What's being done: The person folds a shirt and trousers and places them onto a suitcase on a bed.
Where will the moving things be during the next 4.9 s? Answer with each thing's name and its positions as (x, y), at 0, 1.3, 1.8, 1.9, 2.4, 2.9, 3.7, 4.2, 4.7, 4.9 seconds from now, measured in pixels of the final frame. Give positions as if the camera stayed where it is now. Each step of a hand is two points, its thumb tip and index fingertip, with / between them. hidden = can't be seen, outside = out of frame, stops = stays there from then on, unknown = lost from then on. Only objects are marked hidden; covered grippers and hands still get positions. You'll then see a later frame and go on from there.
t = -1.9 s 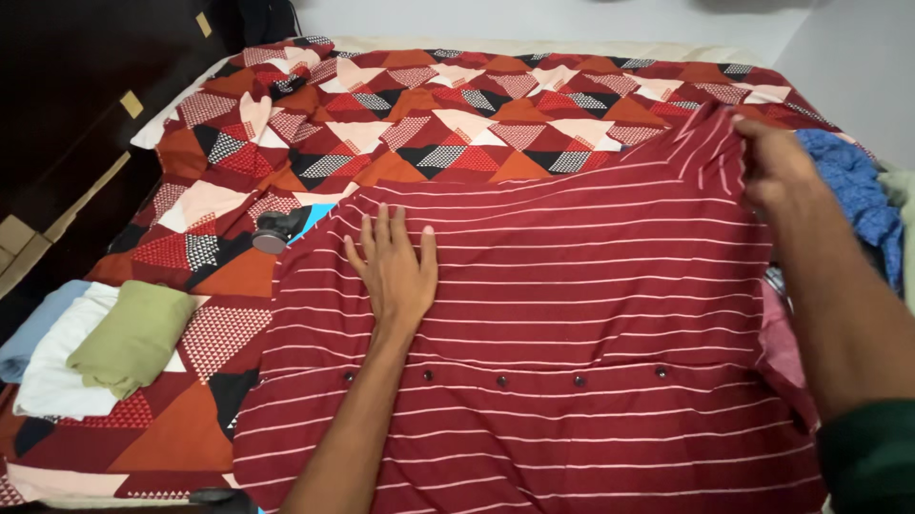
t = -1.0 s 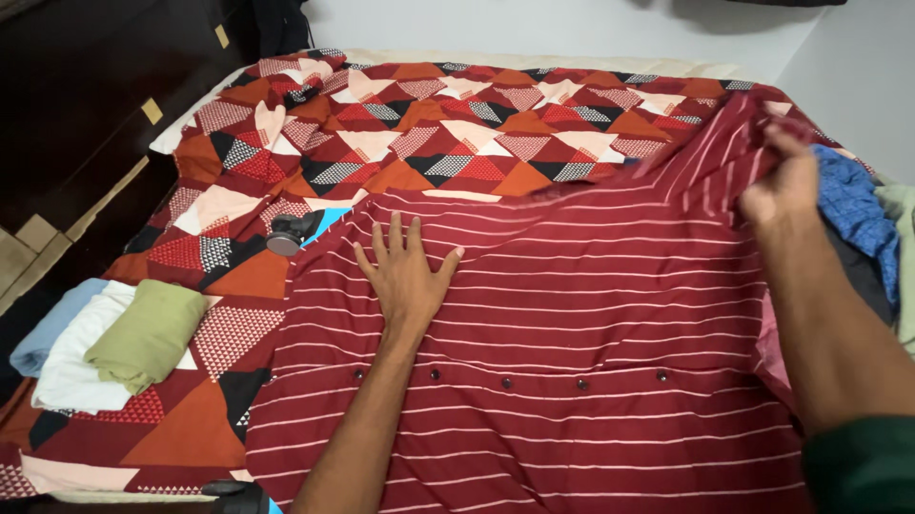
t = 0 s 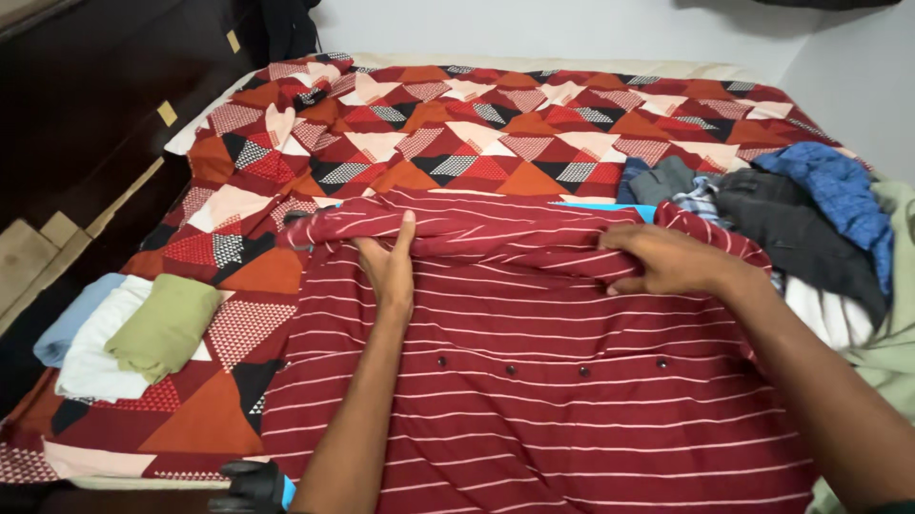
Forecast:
maroon shirt with white stripes: (532, 354) (540, 357) (537, 353) (538, 354) (537, 352) (534, 355) (537, 345) (529, 333) (529, 341) (536, 342)
left hand: (407, 220)/(362, 209) (324, 206)/(270, 169) (361, 254)/(333, 236) (360, 261)/(343, 237) (350, 239)/(333, 209) (307, 210)/(320, 198) (401, 292)/(387, 247) (446, 430)/(417, 399) (338, 495)/(340, 464) (335, 499)/(340, 480)
right hand: (611, 293)/(598, 247) (654, 208)/(670, 177) (645, 240)/(643, 204) (633, 236)/(630, 201) (621, 219)/(625, 203) (631, 208)/(644, 185) (593, 311)/(616, 264) (569, 280)/(599, 241) (574, 275)/(599, 237) (580, 269)/(600, 236)

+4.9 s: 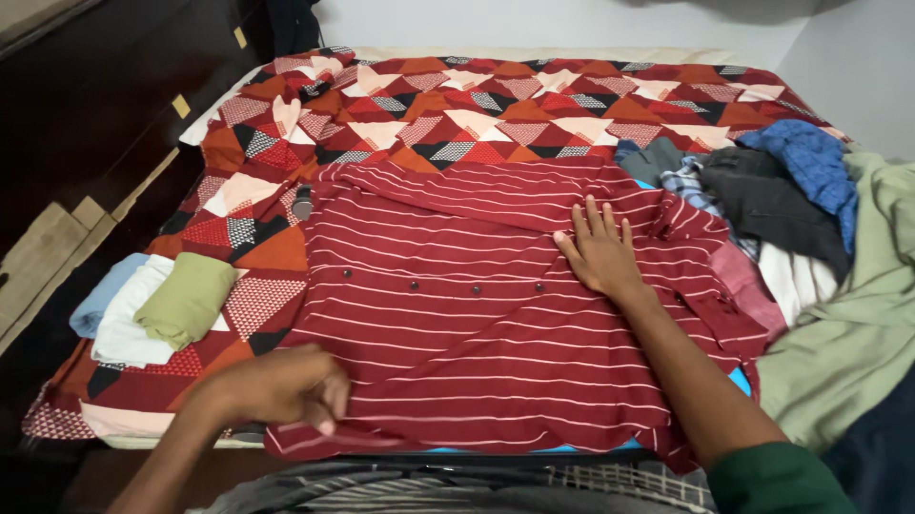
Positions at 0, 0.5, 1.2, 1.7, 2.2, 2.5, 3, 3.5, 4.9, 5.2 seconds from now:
maroon shirt with white stripes: (515, 300) (516, 305) (506, 308) (510, 308) (508, 293) (509, 293) (509, 293) (492, 281) (519, 308) (521, 315)
left hand: (333, 433)/(338, 418) (530, 300)/(528, 259) (519, 292)/(511, 253) (516, 294)/(508, 252) (515, 289)/(508, 251) (506, 282)/(510, 249) (515, 420)/(561, 388) (372, 208)/(412, 201) (372, 177)/(388, 151) (380, 233)/(384, 194)
right hand: (559, 236)/(579, 206) (770, 302)/(765, 306) (796, 478)/(796, 474) (706, 494)/(697, 466) (700, 255)/(623, 261) (570, 230)/(565, 254) (608, 232)/(592, 242) (647, 299)/(642, 330) (732, 405)/(731, 394) (732, 393)/(733, 381)

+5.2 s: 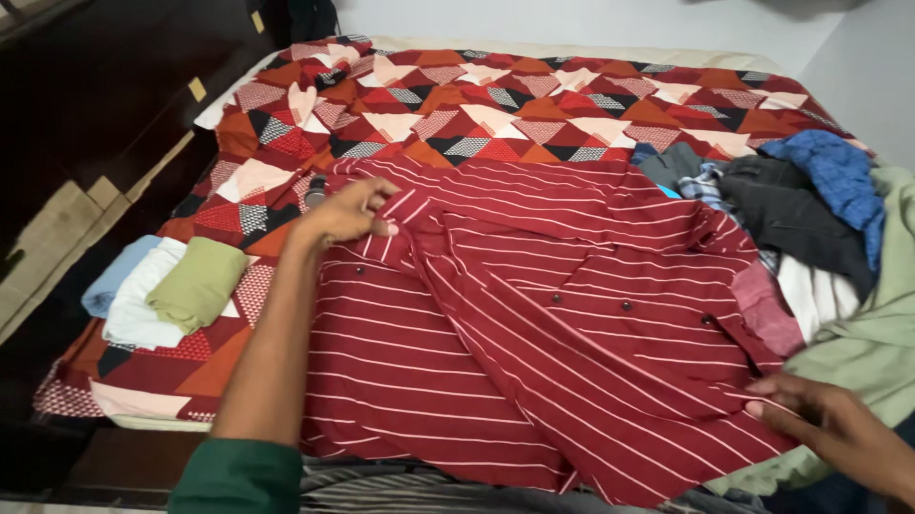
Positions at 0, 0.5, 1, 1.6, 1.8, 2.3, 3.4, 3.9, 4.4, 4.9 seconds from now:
maroon shirt with white stripes: (536, 321) (538, 322) (540, 322) (537, 322) (537, 324) (539, 322) (537, 320) (538, 330) (534, 324) (541, 295)
left hand: (396, 231)/(402, 191) (382, 226)/(391, 211) (369, 185)/(375, 208) (361, 179)/(352, 180) (374, 216)/(354, 198) (358, 269)/(351, 211) (353, 234)/(321, 219) (349, 490)/(370, 405) (269, 446)/(305, 416) (355, 253)/(354, 224)
right hand: (749, 412)/(749, 399) (674, 368)/(688, 367) (658, 365)/(666, 362) (687, 342)/(689, 346) (688, 335)/(696, 343) (667, 343)/(681, 352) (665, 322)/(699, 307) (696, 481)/(685, 418) (765, 448)/(754, 424) (709, 296)/(725, 275)

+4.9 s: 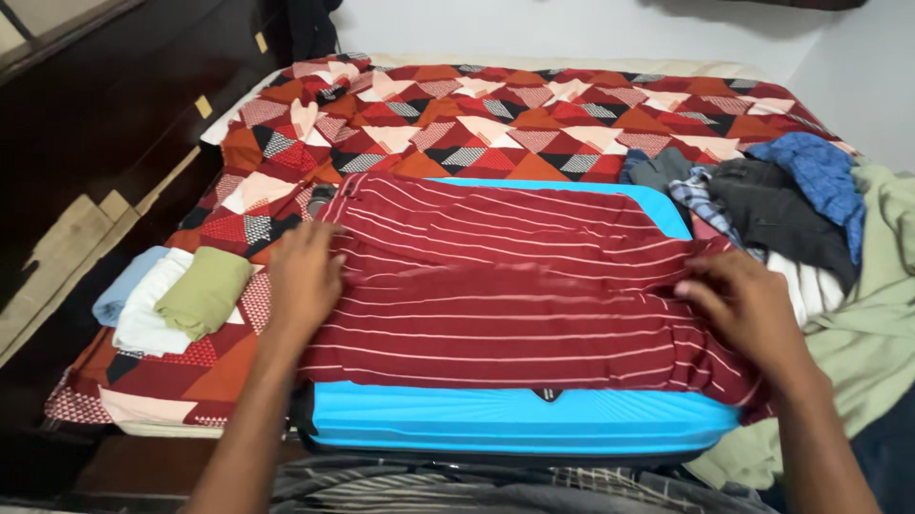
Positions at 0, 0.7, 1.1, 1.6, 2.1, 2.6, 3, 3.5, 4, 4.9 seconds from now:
maroon shirt with white stripes: (522, 293) (511, 297) (514, 306) (505, 335) (517, 336) (506, 312) (505, 279) (508, 284) (509, 291) (534, 287)
left hand: (341, 259)/(339, 231) (383, 215)/(385, 180) (334, 248)/(336, 243) (422, 310)/(401, 259) (407, 340)/(363, 280) (381, 284)/(349, 244) (373, 247)/(350, 227) (313, 240)/(279, 243) (268, 283)/(287, 289) (332, 195)/(375, 199)
right hand: (681, 288)/(696, 268) (627, 242)/(642, 232) (675, 258)/(678, 247) (610, 303)/(618, 268) (615, 324)/(649, 282) (597, 316)/(631, 280) (602, 276)/(628, 250) (490, 295)/(502, 243) (399, 245)/(380, 231) (411, 238)/(362, 231)

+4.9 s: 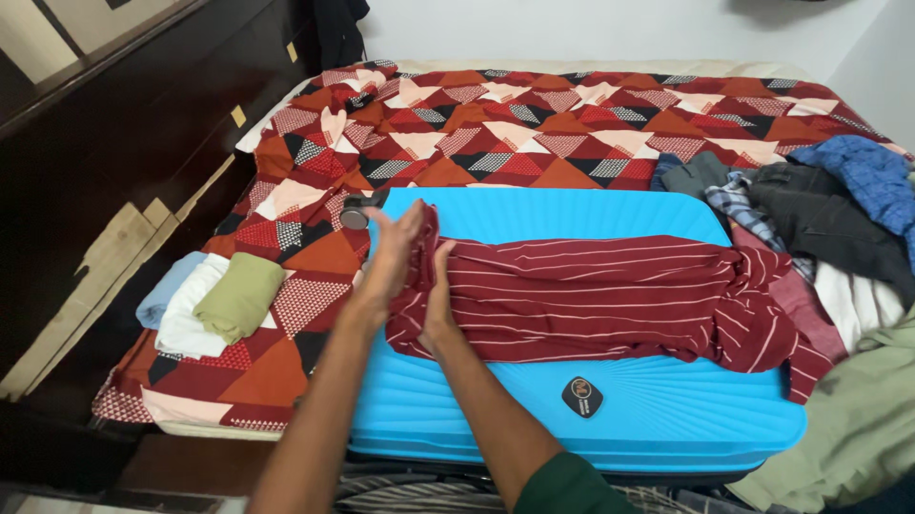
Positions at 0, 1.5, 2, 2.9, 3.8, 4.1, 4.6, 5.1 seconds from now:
maroon shirt with white stripes: (579, 300) (594, 301) (592, 303) (617, 302) (621, 298) (628, 302) (619, 300) (628, 306)
left hand: (381, 203)/(419, 206) (446, 295)/(457, 257) (384, 277)/(394, 251) (491, 277)/(488, 244) (451, 276)/(448, 255) (466, 297)/(467, 258) (466, 264)/(457, 239) (533, 284)/(520, 252)
right hand: (454, 246)/(404, 238) (414, 286)/(418, 244) (487, 248)/(463, 235) (540, 280)/(504, 273) (543, 253)/(523, 240) (561, 261)/(530, 250) (526, 261)/(485, 250) (543, 271)/(546, 251)

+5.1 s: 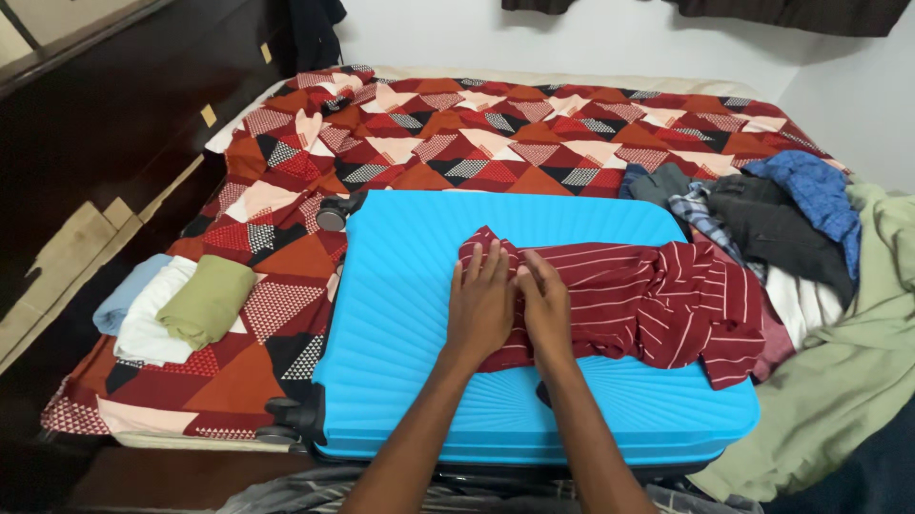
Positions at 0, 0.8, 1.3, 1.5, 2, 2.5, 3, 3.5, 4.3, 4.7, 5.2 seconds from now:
maroon shirt with white stripes: (603, 304) (609, 305) (586, 308) (587, 309) (603, 313) (599, 317) (563, 318) (561, 319) (569, 321) (563, 315) (588, 317)
left hand: (514, 283)/(502, 252) (461, 286)/(463, 261) (463, 277)/(462, 249) (462, 275)/(462, 246) (538, 292)/(526, 255) (479, 307)/(476, 278) (475, 279)/(477, 250) (551, 305)/(543, 259) (504, 336)/(517, 298) (551, 296)/(542, 272) (600, 321)/(557, 292)
right hand: (524, 270)/(526, 251) (550, 268)/(516, 257) (524, 269)/(488, 254) (504, 268)/(492, 259) (551, 249)/(529, 233) (564, 263)/(537, 248) (551, 270)/(506, 251) (565, 276)/(565, 256) (531, 310)/(569, 264) (584, 303)/(579, 273) (604, 303)/(596, 307)

